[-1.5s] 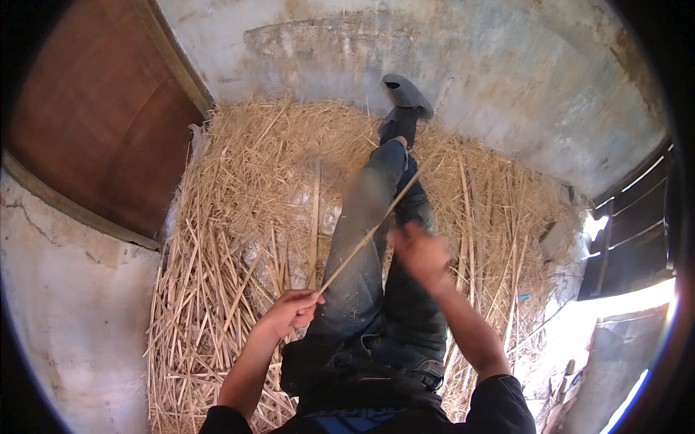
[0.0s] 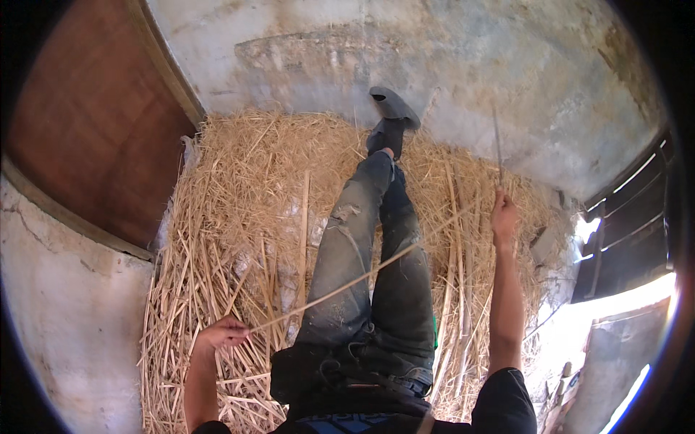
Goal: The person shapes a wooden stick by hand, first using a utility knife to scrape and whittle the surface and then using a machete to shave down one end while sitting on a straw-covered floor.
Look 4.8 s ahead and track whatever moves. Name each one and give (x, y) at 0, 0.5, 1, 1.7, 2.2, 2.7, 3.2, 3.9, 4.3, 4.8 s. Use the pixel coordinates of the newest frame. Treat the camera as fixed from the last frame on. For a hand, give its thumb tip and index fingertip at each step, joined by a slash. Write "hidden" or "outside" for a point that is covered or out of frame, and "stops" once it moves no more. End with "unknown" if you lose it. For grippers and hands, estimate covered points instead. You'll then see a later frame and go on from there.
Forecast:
long thin bamboo strip: (369, 273) (345, 269) (371, 229) (395, 193) (387, 203) (370, 220) (390, 200) (398, 196) (396, 198) (402, 189)
long dark machete: (498, 163) (556, 230) (516, 177) (403, 239) (499, 223) (420, 177) (371, 201) (424, 166) (405, 176) (429, 167)
left hand: (245, 333)/(249, 338) (189, 342)/(193, 348) (277, 292)/(280, 298) (315, 275)/(318, 280) (315, 275)/(317, 278) (281, 300)/(279, 299) (298, 282)/(297, 281) (305, 277)/(304, 278) stops
right hand: (503, 191)/(500, 203) (555, 211)/(550, 223) (509, 207)/(498, 214) (416, 294)/(417, 284) (500, 268)/(496, 269) (427, 209)/(418, 228) (398, 222)/(394, 242) (424, 196)/(411, 216) (406, 210)/(402, 228) (417, 198)/(408, 216)

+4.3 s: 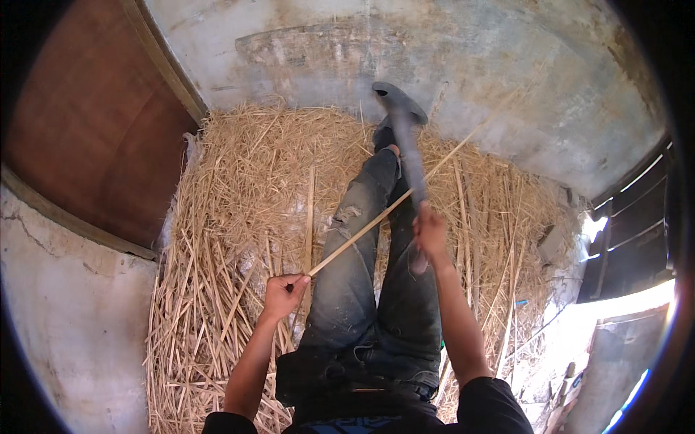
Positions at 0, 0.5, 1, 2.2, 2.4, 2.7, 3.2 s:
long thin bamboo strip: (404, 196) (411, 188) (421, 181) (422, 183) (421, 182) (398, 207) (401, 202)
long dark machete: (414, 174) (439, 165) (400, 192) (444, 163) (339, 225) (446, 159) (436, 178)
right hand: (415, 210)/(410, 228) (426, 198)/(417, 215) (419, 216)/(411, 229) (434, 196)/(423, 211) (378, 244)/(382, 253) (438, 195)/(427, 215) (434, 214)/(424, 225)

